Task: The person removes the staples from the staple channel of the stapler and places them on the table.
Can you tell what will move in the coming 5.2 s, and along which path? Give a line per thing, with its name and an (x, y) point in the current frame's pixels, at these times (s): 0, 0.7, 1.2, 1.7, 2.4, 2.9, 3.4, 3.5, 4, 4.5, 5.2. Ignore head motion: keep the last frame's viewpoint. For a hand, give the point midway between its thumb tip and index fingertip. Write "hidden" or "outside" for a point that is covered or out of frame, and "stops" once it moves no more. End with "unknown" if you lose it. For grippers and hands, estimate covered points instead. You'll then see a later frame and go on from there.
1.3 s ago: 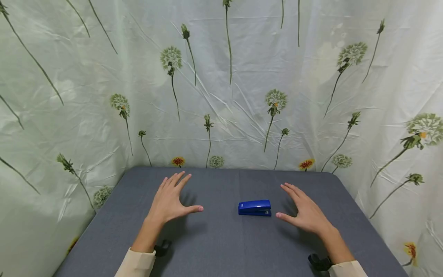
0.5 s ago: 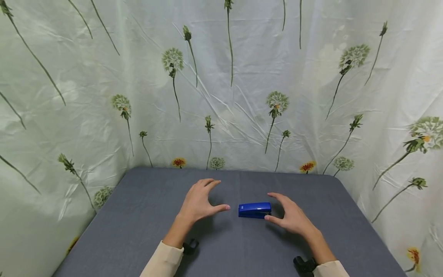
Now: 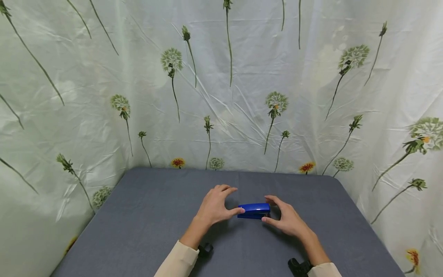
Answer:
blue stapler: (254, 211) (255, 210) (258, 210) (258, 210) (258, 208) (256, 208) (250, 208) (249, 208) (245, 210) (241, 211) (239, 211)
left hand: (239, 201) (252, 205) (259, 209) (259, 210) (257, 207) (256, 205) (247, 202) (246, 202) (239, 200) (228, 204) (220, 207)

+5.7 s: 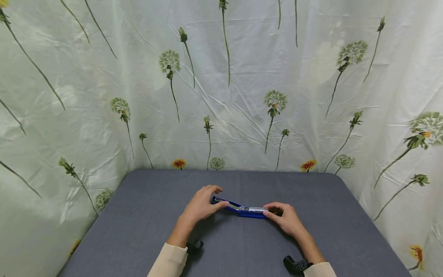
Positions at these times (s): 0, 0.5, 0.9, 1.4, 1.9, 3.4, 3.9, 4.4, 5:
blue stapler: (241, 211) (243, 212) (247, 213) (250, 214) (250, 214) (255, 215) (256, 215) (252, 214) (245, 213)
left hand: (224, 199) (236, 200) (243, 208) (247, 212) (248, 212) (256, 208) (255, 210) (252, 208) (245, 205)

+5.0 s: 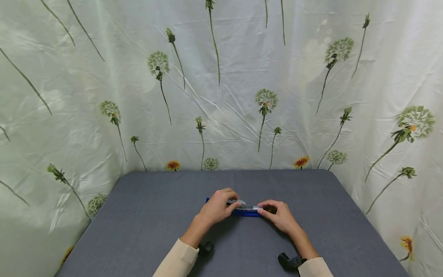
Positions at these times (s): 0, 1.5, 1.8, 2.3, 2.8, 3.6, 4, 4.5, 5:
silver strip of staples: (241, 202) (209, 195) (203, 195) (195, 199) (192, 204) (191, 209) stops
left hand: (239, 204) (206, 196) (200, 196) (191, 200) (189, 206) (188, 210) (186, 211) (187, 212) (189, 203)

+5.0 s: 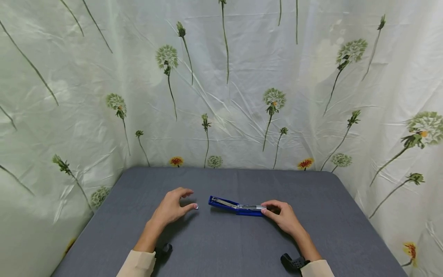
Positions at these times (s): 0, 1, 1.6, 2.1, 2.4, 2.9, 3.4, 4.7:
blue stapler: (238, 209) (238, 209) (240, 210) (243, 211) (249, 212) (255, 213) (257, 213) (223, 203)
left hand: (193, 200) (219, 192) (239, 194) (247, 200) (252, 206) (256, 211) (256, 211) (259, 208)

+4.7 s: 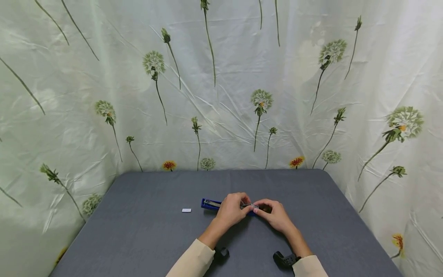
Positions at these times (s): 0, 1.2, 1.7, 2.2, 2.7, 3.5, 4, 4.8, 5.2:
blue stapler: (215, 205) (247, 212) (242, 212) (238, 212) (233, 211) stops
silver strip of staples: (252, 206) (251, 206) (249, 203) (245, 202) (238, 200) (220, 197) (201, 194) (180, 198) (175, 200)
left hand: (251, 207) (249, 207) (246, 204) (242, 203) (234, 201) (215, 198) (196, 195) (173, 199) (169, 201)

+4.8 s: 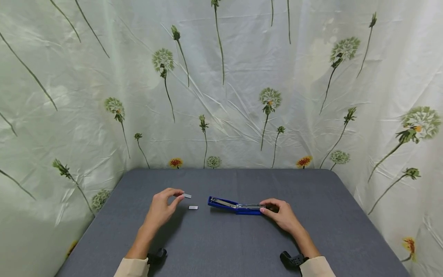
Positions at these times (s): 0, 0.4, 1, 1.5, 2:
silver strip of staples: (187, 195) (182, 197) (179, 204) stops
left hand: (181, 196) (176, 198) (173, 204) (174, 206) (174, 208)

